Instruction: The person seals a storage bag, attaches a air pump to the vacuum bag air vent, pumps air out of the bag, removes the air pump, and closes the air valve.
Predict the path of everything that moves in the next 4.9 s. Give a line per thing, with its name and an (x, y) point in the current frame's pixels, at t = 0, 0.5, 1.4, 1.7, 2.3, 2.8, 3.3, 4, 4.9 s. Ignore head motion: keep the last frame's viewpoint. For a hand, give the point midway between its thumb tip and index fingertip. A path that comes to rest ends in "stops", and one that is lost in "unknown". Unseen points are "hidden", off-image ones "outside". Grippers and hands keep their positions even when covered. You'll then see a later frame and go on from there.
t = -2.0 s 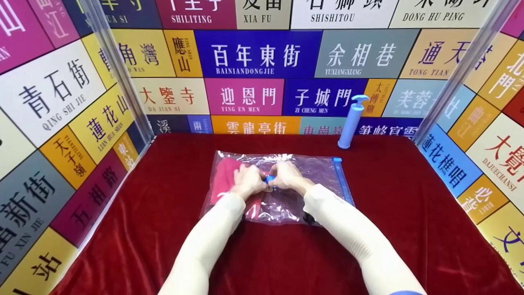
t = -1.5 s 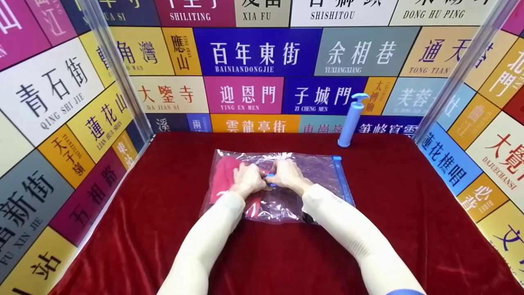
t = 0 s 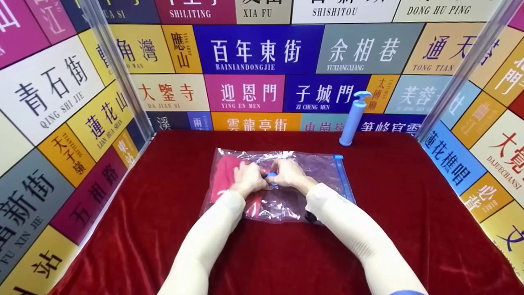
round blue valve cap: (271, 175) (272, 175) (272, 174) (276, 173) (287, 168) (302, 166) (312, 165) (332, 164) (349, 171)
right hand: (275, 171) (278, 174) (278, 172) (279, 170) (291, 167) (306, 164) (316, 164) (335, 162) (350, 169)

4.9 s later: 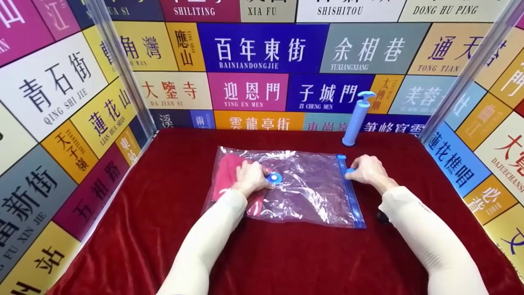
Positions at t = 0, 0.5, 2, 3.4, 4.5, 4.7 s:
round blue valve cap: (351, 171) (361, 176) (387, 185) (386, 186) hidden hidden
right hand: (353, 169) (362, 173) (389, 183) (375, 151) (364, 128) (363, 122)

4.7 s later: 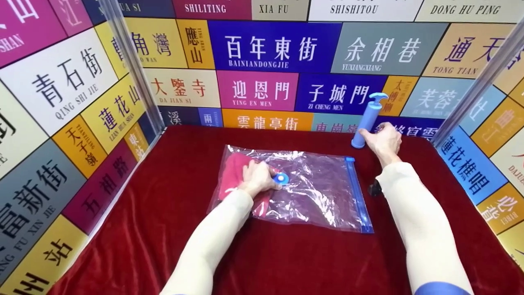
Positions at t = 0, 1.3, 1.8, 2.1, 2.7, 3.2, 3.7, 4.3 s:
blue hand air pump: (368, 121) (367, 122) (368, 121) (368, 122) (372, 125) (364, 122) (349, 129) (335, 136)
right hand: (374, 124) (379, 109) (375, 107) (376, 109) (377, 113) (371, 109) (355, 115) (339, 122)

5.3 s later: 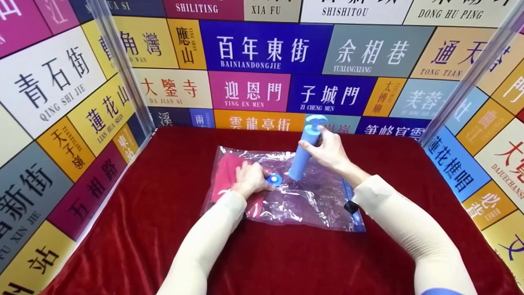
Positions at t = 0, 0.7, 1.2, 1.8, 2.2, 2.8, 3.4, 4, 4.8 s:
blue hand air pump: (306, 149) (289, 155) (282, 157) (280, 155) stops
right hand: (310, 134) (293, 142) (286, 144) (283, 143) (282, 148) (280, 151) (276, 144) (274, 141) (280, 147)

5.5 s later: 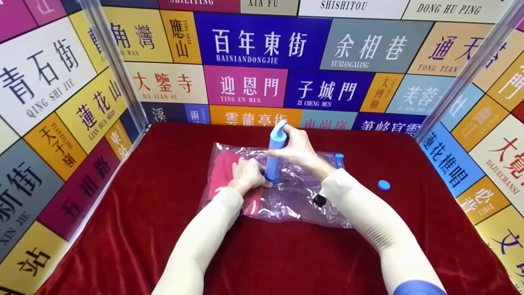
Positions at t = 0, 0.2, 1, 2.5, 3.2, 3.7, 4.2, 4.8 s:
left hand: (274, 177) (274, 176) (274, 177) (282, 152) (283, 154) (283, 151) stops

